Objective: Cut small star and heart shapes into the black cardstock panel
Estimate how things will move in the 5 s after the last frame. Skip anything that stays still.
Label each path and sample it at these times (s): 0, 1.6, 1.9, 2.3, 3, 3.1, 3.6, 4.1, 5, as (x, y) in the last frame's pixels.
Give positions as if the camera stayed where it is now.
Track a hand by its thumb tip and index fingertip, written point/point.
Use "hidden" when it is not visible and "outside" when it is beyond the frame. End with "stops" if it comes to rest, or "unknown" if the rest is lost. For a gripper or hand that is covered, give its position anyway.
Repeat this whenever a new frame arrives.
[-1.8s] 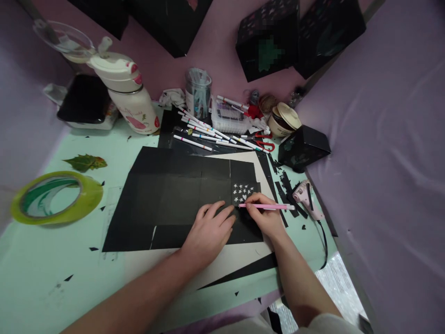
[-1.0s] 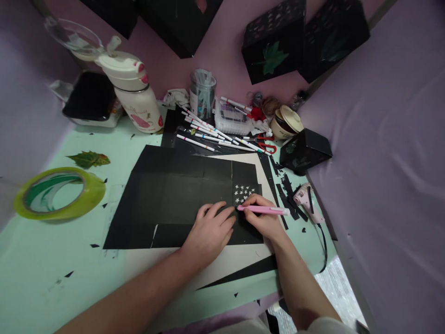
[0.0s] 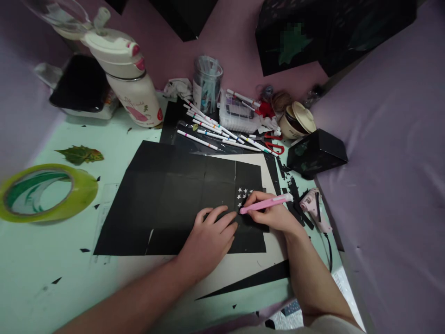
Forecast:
pink pen-style craft knife: (266, 203) (263, 205) (263, 205) (263, 205) (267, 202) (267, 202) (266, 204) (266, 204) (269, 215)
left hand: (233, 235)/(239, 228) (112, 79)/(74, 69) unknown
right hand: (249, 212)/(245, 211) (246, 209)/(247, 212) (246, 209)/(247, 212) (246, 209)/(247, 212) (250, 209)/(250, 209) (250, 209)/(250, 209) (248, 211)/(249, 211) (248, 211)/(248, 211) (247, 211)/(256, 220)

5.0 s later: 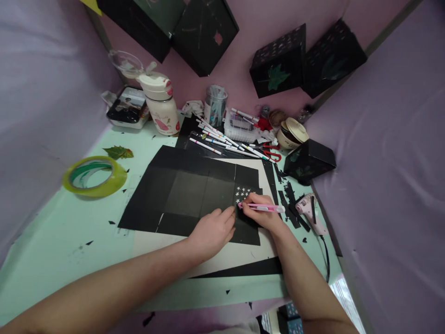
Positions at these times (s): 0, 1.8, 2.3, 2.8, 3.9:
left hand: (232, 227)/(236, 219) (130, 123)/(123, 117) unknown

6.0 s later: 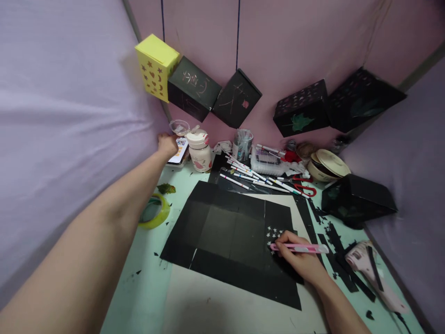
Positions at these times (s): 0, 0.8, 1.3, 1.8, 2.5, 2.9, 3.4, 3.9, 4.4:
pink pen-style craft knife: (299, 248) (297, 249) (298, 249) (297, 248) (298, 248) (308, 253) (302, 258) stops
left hand: (184, 143)/(182, 138) (166, 159)/(172, 151) (186, 145)/(184, 140) (186, 164)/(185, 163) (291, 314)/(282, 274) (293, 320)/(279, 270) (292, 319)/(278, 267) stops

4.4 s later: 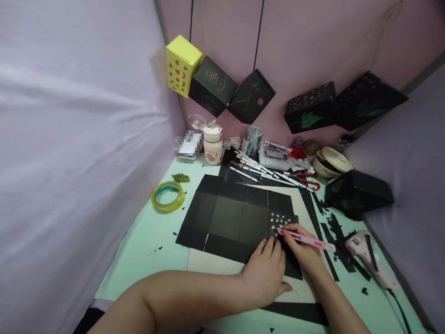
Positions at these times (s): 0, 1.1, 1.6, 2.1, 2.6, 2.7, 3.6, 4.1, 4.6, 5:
left hand: (295, 287)/(283, 248) (295, 287)/(283, 249) (294, 288)/(283, 249) (296, 287)/(283, 249) (295, 287)/(284, 250) (295, 288)/(284, 249) (296, 287)/(283, 249) (295, 287)/(283, 249) (292, 288)/(283, 250) (283, 278)/(279, 248)

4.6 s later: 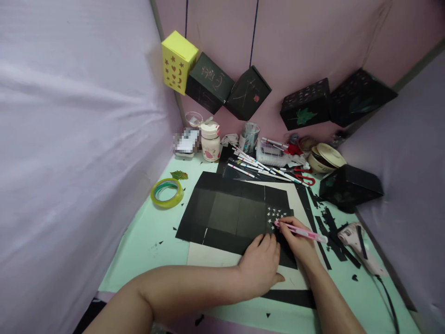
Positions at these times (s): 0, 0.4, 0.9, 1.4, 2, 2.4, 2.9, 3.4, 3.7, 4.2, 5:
pink pen-style craft knife: (301, 231) (303, 231) (310, 238) (295, 232) (293, 232) (287, 243) (290, 243) (296, 238) stops
left hand: (287, 277)/(278, 242) (278, 268)/(275, 240) (277, 262)/(276, 241) (274, 255)/(271, 239) (270, 253)/(271, 238) (269, 252)/(270, 241) stops
right hand: (280, 222)/(278, 224) (282, 221)/(280, 223) (289, 226)/(286, 227) (279, 221)/(279, 227) (277, 222)/(277, 228) (272, 225)/(273, 233) (274, 226)/(276, 234) (276, 226)/(276, 228) stops

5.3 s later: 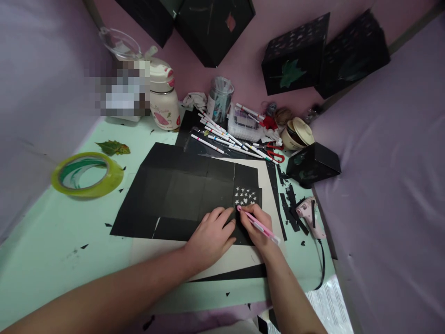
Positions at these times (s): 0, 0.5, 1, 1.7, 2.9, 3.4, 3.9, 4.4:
pink pen-style craft knife: (259, 225) (264, 223) (266, 214) stops
right hand: (242, 213)/(241, 215) (246, 210)/(245, 212) stops

